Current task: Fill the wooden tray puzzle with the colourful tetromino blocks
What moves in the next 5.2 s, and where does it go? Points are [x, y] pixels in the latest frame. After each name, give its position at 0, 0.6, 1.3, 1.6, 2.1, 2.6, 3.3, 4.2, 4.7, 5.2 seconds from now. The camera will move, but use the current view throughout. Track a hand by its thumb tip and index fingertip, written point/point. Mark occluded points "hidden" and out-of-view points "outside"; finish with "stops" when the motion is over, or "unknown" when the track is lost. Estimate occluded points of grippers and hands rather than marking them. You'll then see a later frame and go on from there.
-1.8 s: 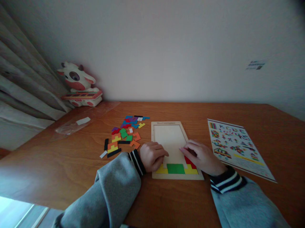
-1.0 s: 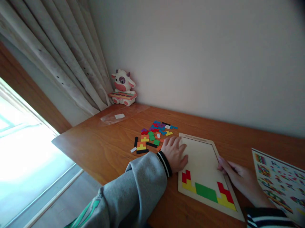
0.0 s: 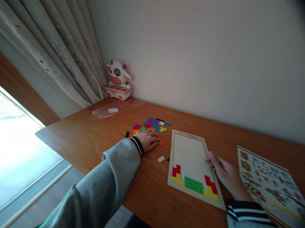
orange L-shaped block: [161, 142] [162, 144] [163, 142] [163, 142] [164, 142] [164, 141] [190, 157] [203, 169] [206, 174] [205, 173]
left hand: [159, 142]/[160, 141] [161, 146]/[161, 141] [160, 144]/[161, 140] [163, 145]/[162, 140] [162, 143]/[161, 140] [163, 141]/[164, 141] [177, 164]/[182, 158] [169, 156]/[172, 153] [168, 155]/[170, 150] [154, 145]/[156, 142]
right hand: [210, 155]/[207, 162] [210, 155]/[206, 162] [210, 155]/[207, 162] [210, 155]/[206, 161] [210, 155]/[207, 162] [213, 155]/[209, 160] [197, 160]/[193, 155] [207, 169]/[204, 168] [210, 166]/[206, 169] [210, 164]/[206, 167]

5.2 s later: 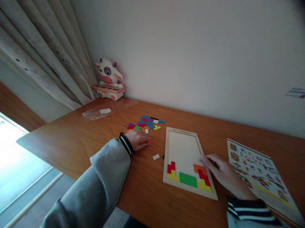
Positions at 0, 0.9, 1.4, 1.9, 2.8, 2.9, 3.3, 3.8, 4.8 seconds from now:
orange L-shaped block: [148, 143] [151, 142] [154, 144] [178, 156] [175, 160] stops
left hand: [148, 144]/[150, 141] [155, 146]/[155, 138] [158, 149]/[159, 140] [183, 160]/[182, 155] [167, 160]/[174, 161] [167, 160]/[173, 161] [168, 160]/[174, 160] [161, 138]/[163, 130] [153, 133]/[153, 127]
right hand: [202, 158]/[200, 161] [201, 158]/[199, 161] [201, 158]/[199, 162] [200, 158]/[198, 161] [200, 158]/[198, 161] [200, 158]/[198, 161] [200, 158]/[198, 161] [203, 156]/[201, 154] [203, 155]/[200, 157]

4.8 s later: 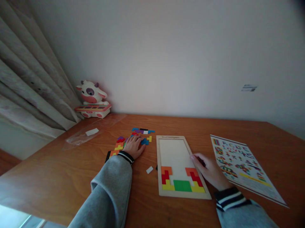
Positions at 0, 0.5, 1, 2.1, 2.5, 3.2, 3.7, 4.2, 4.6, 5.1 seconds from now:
blue L-shaped block: hidden hidden hidden [153, 150] [155, 148] [171, 171] [173, 170] [173, 177] stops
left hand: [144, 145]/[144, 139] [144, 145]/[145, 140] [146, 146]/[150, 143] [151, 151]/[155, 148] [152, 150]/[156, 146] [170, 168]/[171, 168] [169, 167]/[174, 166] [172, 175]/[174, 172] [172, 178]/[173, 172] [154, 151]/[156, 148]
right hand: [192, 157]/[190, 160] [192, 158]/[191, 161] [192, 158]/[191, 161] [192, 155]/[191, 161] [194, 150]/[193, 157] [174, 166]/[172, 168] [176, 169]/[176, 172] [175, 174]/[176, 176] [175, 174]/[176, 177] [181, 158]/[181, 162]

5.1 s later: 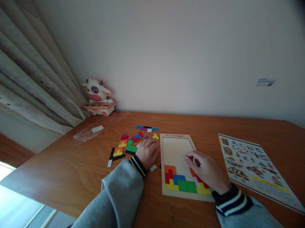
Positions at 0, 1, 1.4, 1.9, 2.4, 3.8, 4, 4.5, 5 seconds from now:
wooden puzzle tray: [183, 163] [183, 163] [183, 163] [183, 163] [183, 163] [184, 162] [187, 162] [189, 161] [181, 163]
left hand: [158, 149]/[160, 146] [152, 145]/[150, 137] [141, 154]/[146, 147] [141, 145]/[141, 140] [152, 146]/[150, 136] [158, 154]/[161, 145] [163, 164]/[161, 145] [159, 158]/[164, 152] [146, 168]/[145, 156]
right hand: [186, 157]/[186, 161] [184, 159]/[185, 163] [185, 158]/[185, 162] [185, 158]/[186, 162] [185, 159]/[185, 162] [194, 153]/[192, 149] [199, 152]/[196, 148] [202, 153]/[197, 147] [194, 154]/[190, 150]

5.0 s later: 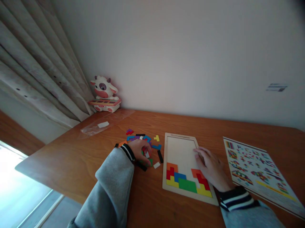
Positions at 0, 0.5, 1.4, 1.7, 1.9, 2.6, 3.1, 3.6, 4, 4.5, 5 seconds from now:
blue L-shaped block: [157, 147] [157, 147] [157, 147] [157, 147] [157, 147] [157, 147] [161, 147] [167, 148] [186, 161] [198, 150] [198, 150]
black bar block: [121, 152] [122, 152] [136, 150] stops
left hand: [150, 164]/[149, 153] [129, 155]/[123, 138] [138, 141]/[132, 131] [136, 143]/[137, 138] [135, 143]/[136, 139] [160, 148]/[161, 146] [161, 151]/[165, 146] [169, 150]/[167, 148] [181, 162]/[178, 160] [160, 151]/[166, 147] [165, 155]/[171, 153]
right hand: [198, 155]/[194, 151] [198, 155]/[195, 152] [197, 155]/[194, 152] [196, 155]/[194, 152] [196, 155]/[194, 152] [196, 155]/[195, 151] [196, 154]/[194, 151] [196, 153]/[196, 149] [182, 166]/[181, 164] [197, 152]/[195, 152] [198, 152]/[196, 150]

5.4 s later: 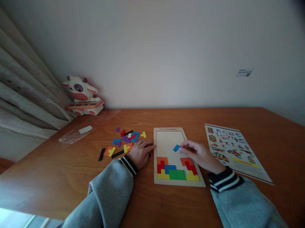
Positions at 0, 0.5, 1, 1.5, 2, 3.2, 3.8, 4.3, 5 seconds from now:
blue L-shaped block: [177, 148] [175, 152] [179, 164] [181, 151] [187, 140] [185, 141] [182, 166] stops
right hand: [180, 149]/[179, 149] [178, 153]/[178, 153] [180, 162]/[182, 165] [182, 148]/[181, 148] [186, 143]/[184, 138] [187, 141]/[184, 137] [181, 163]/[183, 165] [179, 162]/[181, 164] [181, 158]/[180, 157]

